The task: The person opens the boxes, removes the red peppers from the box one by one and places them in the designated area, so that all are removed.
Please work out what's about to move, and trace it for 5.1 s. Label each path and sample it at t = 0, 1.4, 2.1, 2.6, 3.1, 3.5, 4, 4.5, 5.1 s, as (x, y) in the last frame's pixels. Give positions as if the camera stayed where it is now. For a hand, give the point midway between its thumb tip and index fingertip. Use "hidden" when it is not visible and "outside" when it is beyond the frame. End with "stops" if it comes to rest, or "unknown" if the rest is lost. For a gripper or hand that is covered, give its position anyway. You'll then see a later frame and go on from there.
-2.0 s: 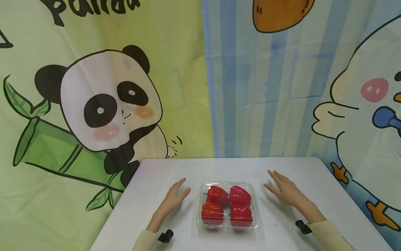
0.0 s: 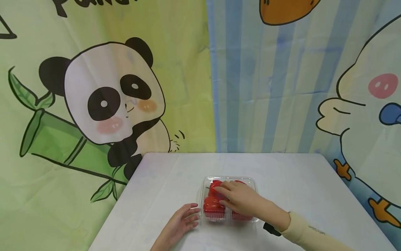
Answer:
left hand: (192, 206) (196, 212) (199, 217) (199, 217) (201, 218) (200, 217) (198, 206) (200, 201) (202, 196)
right hand: (216, 198) (197, 222) (197, 219) (197, 217) (197, 217) (196, 217) (199, 217) (208, 217) (228, 202)

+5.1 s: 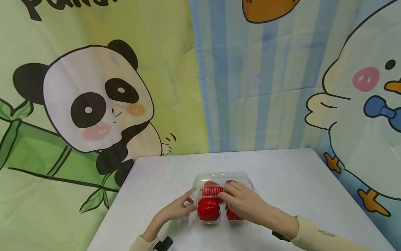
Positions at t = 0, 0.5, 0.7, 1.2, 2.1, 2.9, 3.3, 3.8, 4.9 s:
clear plastic clamshell box: (222, 196) (222, 195) (222, 194) (222, 190) stops
right hand: (220, 204) (240, 188) (243, 179) (246, 163) (241, 146) (240, 161) (240, 165) stops

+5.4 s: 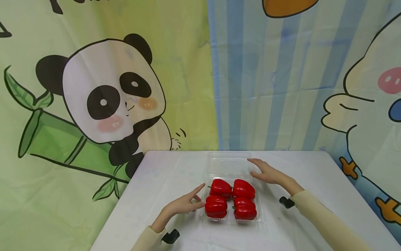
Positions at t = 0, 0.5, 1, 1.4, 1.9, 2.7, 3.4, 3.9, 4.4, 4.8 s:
red bell pepper: (244, 190) (244, 190) (244, 190) (244, 190) (243, 190) (243, 189) (243, 186) (244, 183) (246, 180) (249, 179)
right hand: (248, 168) (244, 174) (241, 189) (242, 194) (243, 196) (240, 193) (241, 190) (242, 187) (245, 183) (248, 181)

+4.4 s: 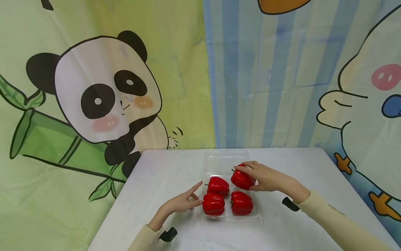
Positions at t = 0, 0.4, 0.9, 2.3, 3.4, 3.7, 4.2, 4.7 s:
red bell pepper: (243, 178) (246, 176) (252, 175) (267, 166) stops
right hand: (242, 180) (245, 178) (250, 175) (265, 168) stops

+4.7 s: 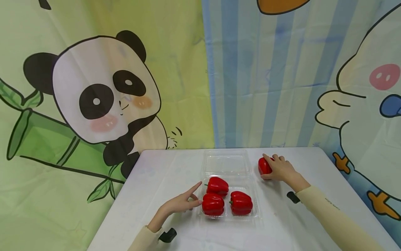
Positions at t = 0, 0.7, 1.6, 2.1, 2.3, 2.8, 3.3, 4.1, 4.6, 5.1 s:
right hand: (263, 168) (260, 166) (252, 166) (245, 169) (242, 170) (236, 174) (230, 178) (220, 185) (216, 188) (216, 189)

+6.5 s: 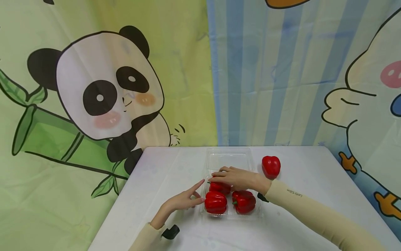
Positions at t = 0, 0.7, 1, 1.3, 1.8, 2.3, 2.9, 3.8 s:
red bell pepper: (220, 185) (220, 185) (220, 184) (220, 183) (220, 182) (222, 181) (226, 179) (234, 176)
right hand: (219, 188) (220, 187) (220, 186) (220, 185) (220, 184) (221, 183) (224, 181) (233, 178)

